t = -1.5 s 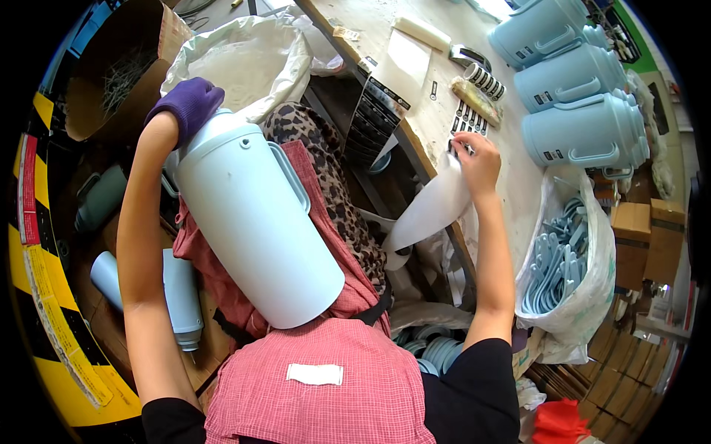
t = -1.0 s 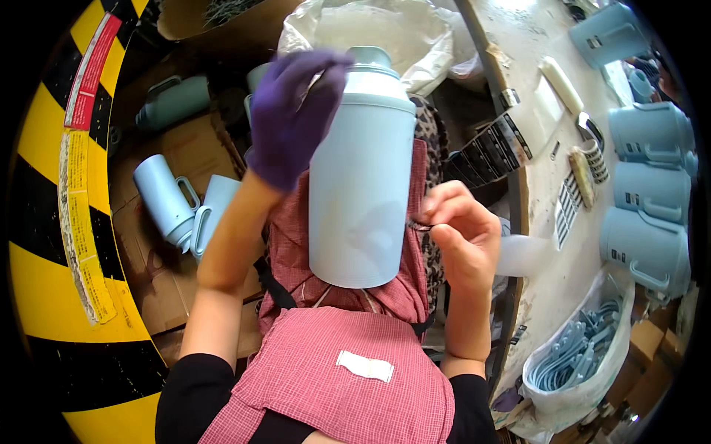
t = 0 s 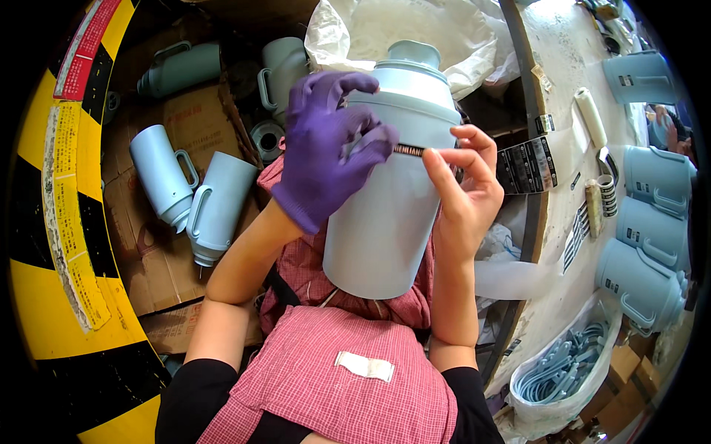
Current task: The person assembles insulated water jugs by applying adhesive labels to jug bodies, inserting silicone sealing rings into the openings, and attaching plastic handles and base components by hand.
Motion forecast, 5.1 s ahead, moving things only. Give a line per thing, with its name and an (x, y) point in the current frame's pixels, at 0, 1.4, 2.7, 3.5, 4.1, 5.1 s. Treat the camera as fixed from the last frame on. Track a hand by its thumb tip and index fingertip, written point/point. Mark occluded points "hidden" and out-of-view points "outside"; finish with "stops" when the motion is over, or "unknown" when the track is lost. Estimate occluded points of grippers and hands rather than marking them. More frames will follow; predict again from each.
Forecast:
light blue jug body: (389, 183) (366, 176) (328, 129) (309, 293) (404, 258) (335, 229)
narrow black brand label: (407, 150) (357, 107) (224, 189) hidden hidden hidden
round blue jug base: hidden hidden (438, 287) (414, 235) (470, 296) (444, 268)
left hand: (386, 137)/(368, 131) (422, 39)/(413, 24) (204, 155)/(211, 142) (197, 432)/outside (259, 294)/(281, 15) (159, 238)/(187, 104)
right hand: (422, 157)/(432, 154) (401, 358)/(406, 354) (444, 329)/(458, 301) (438, 213)/(403, 216) (562, 348)/(568, 335) (505, 361)/(521, 349)

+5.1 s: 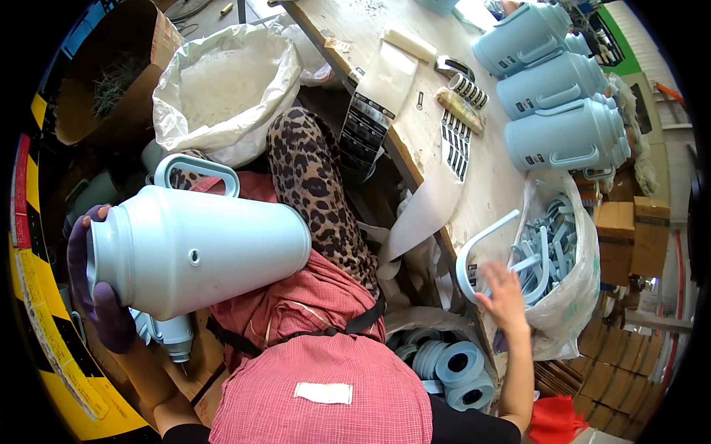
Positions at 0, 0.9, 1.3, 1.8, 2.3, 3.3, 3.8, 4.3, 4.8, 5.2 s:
light blue jug body: (198, 251) outside (245, 420) (227, 429) (208, 368) (233, 337) (247, 329) (126, 399) (324, 19) (486, 4)
round blue jug base: (303, 238) hidden hidden hidden hidden (171, 264) (182, 254) (242, 195) (302, 149) (445, 37)
blue U-shaped carry handle: (472, 246) outside outside (208, 136) (126, 267) (179, 233) (205, 224) (53, 327) (319, 36) (508, 7)
left hand: (92, 291)/(86, 213) (296, 348)/(278, 307) (275, 340)/(148, 296) (291, 379)/(167, 319) (217, 303)/(217, 267) (235, 287)/(244, 247) (247, 258)/(257, 234) (193, 322)/(210, 276) (173, 201)/(170, 178) (158, 294)/(147, 288)
right hand: (479, 291)/(487, 271) (332, 274)/(318, 275) (420, 123)/(344, 66) (352, 117)/(292, 114) (323, 223)/(308, 171) (337, 223)/(325, 215) (348, 224)/(334, 224) (343, 205)/(325, 179) (415, 36)/(391, 36) (488, 23)/(494, 25)

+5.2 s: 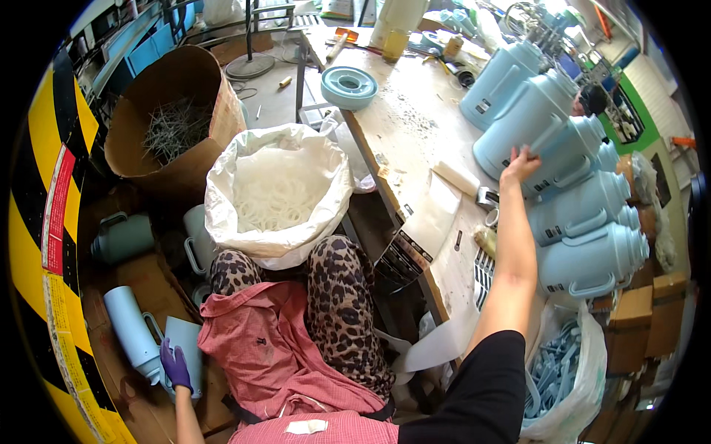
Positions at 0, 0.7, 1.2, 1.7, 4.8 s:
light blue jug body: (527, 122) (512, 122) stops
round blue jug base: (487, 161) (467, 163) hidden hidden hidden
blue U-shaped carry handle: (547, 124) (521, 111) hidden hidden hidden
light blue jug body: (185, 353) (189, 376) (196, 286) (167, 424) (272, 369)
left hand: (176, 348)/(166, 338) (191, 340)/(191, 329) (162, 377)/(124, 356) (193, 386)/(179, 306) (294, 396)/(255, 363)
right hand: (526, 141)/(532, 142) (301, 280)/(289, 272) (296, 286)/(289, 283) (365, 345)/(363, 338) (284, 344)/(272, 330)

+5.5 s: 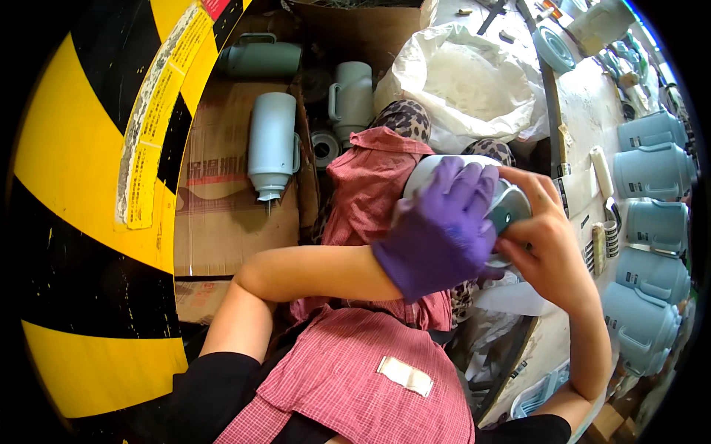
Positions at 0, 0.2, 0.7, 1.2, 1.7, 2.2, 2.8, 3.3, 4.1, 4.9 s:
light blue jug body: (467, 205) (471, 208) (433, 141) (430, 180) (444, 182) (436, 184) (443, 181) (438, 191) (451, 185) (448, 184)
rectangular black product label: hidden hidden hidden (560, 217) (459, 272) (429, 246) (421, 239) (453, 268) hidden hidden
left hand: (495, 265)/(477, 218) (486, 281)/(476, 244) outside/(437, 19) (456, 89)/(467, 76) (423, 277)/(431, 224) (409, 251)/(428, 249) (407, 106)/(417, 91) (452, 73)/(455, 78) (438, 136)/(444, 128) (475, 130)/(471, 117)
right hand: (502, 245)/(509, 241) (497, 263)/(497, 251) (563, 221)/(581, 220) (566, 219)/(569, 218) (475, 264)/(488, 243) (442, 240)/(471, 213) (579, 290)/(587, 281) (565, 271)/(571, 266) (504, 288)/(513, 286) (504, 162)/(504, 160)

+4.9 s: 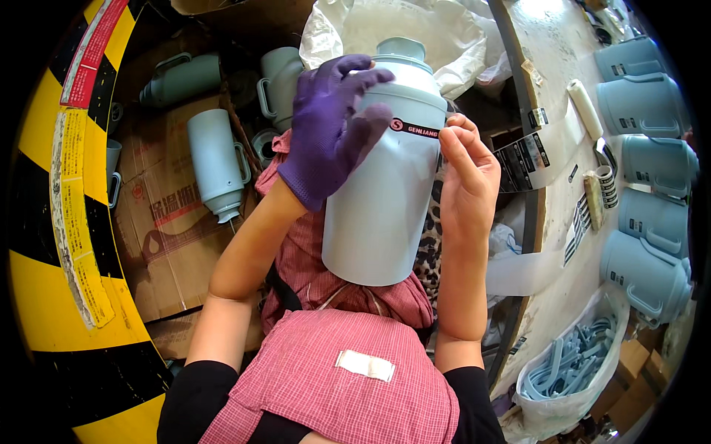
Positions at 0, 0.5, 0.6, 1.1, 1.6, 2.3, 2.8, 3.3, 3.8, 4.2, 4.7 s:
light blue jug body: (386, 172) (384, 171) (385, 171) (383, 170) (382, 172) (374, 172) (360, 162) (333, 149) (326, 176) (364, 199) (368, 193)
narrow black brand label: (414, 129) (412, 116) (411, 117) (402, 115) (403, 119) (393, 114) (366, 91) (231, 107) (218, 193) (246, 248) hidden
round blue jug base: hidden hidden hidden hidden hidden hidden hidden (437, 382) (553, 268) (517, 285) (534, 244)
left hand: (387, 107)/(382, 89) (397, 109)/(383, 102) (396, 109)/(381, 103) (360, 102)/(341, 78) (381, 94)/(376, 66) (390, 112)/(367, 62) (375, 49)/(398, 45) (264, 64)/(271, 38) (231, 157)/(222, 132) (256, 164)/(248, 143) (242, 226)/(207, 187)
right hand: (443, 135)/(444, 131) (431, 121)/(433, 121) (429, 120)/(432, 119) (435, 119)/(452, 97) (394, 145)/(434, 84) (458, 312)/(455, 312) (394, 370)/(401, 361) (440, 389)/(449, 374) (525, 356)/(575, 290) (456, 361)/(493, 322) (527, 269)/(507, 249)

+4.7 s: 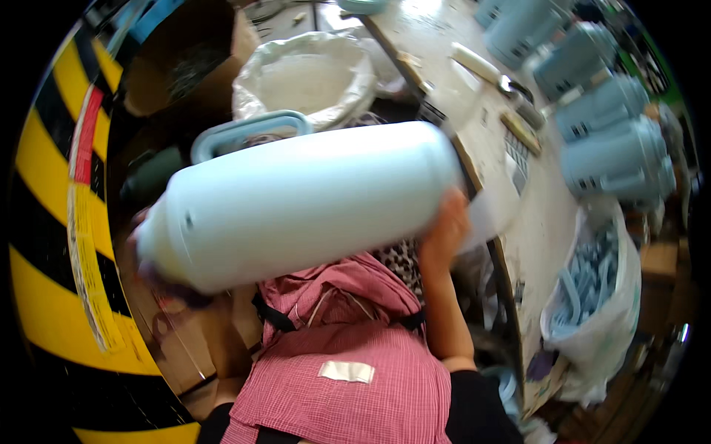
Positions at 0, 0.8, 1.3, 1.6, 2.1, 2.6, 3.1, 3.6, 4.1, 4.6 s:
light blue jug body: (294, 203) (309, 219) (298, 221) (284, 228) (271, 220) (315, 266) (291, 256) (313, 281) (319, 285) (282, 152)
round blue jug base: (442, 175) (399, 262) (391, 262) (382, 262) (372, 213) hidden hidden hidden hidden hidden
blue U-shaped carry handle: hidden hidden (556, 232) (568, 223) (547, 210) (475, 74) (310, 93) (292, 160) (302, 156) outside
left hand: (206, 242)/(180, 220) (214, 197)/(196, 104) (179, 188)/(194, 122) (168, 205)/(178, 138) (173, 261)/(144, 176) (336, 342)/(278, 281) (323, 361)/(236, 263) (261, 262)/(256, 246) (250, 240)/(278, 214) (190, 137)/(180, 105)
right hand: (446, 196)/(425, 194) (551, 262)/(557, 257) (561, 238)/(563, 231) (570, 204)/(562, 199) (597, 209)/(589, 185) (449, 142)/(496, 94) (375, 163)/(393, 116) (384, 206)/(395, 152) (392, 206)/(403, 158) (308, 111)/(292, 114)

